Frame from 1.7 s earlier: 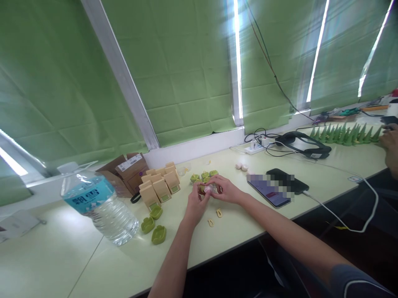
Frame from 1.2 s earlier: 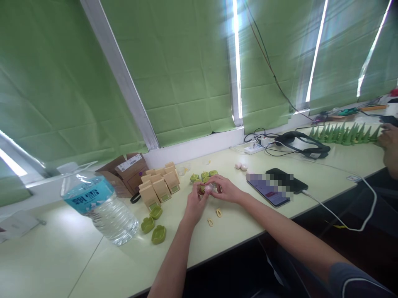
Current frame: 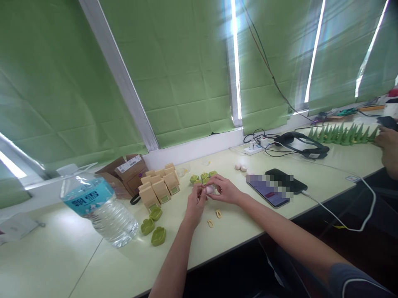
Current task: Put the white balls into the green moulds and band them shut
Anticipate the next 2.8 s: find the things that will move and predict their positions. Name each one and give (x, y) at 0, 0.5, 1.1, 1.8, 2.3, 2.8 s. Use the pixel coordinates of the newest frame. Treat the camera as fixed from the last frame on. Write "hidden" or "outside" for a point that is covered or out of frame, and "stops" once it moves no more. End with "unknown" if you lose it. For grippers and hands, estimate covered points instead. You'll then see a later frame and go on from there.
green plastic mould: (203, 191) (204, 190) (203, 191) (204, 191) (207, 189) (212, 183)

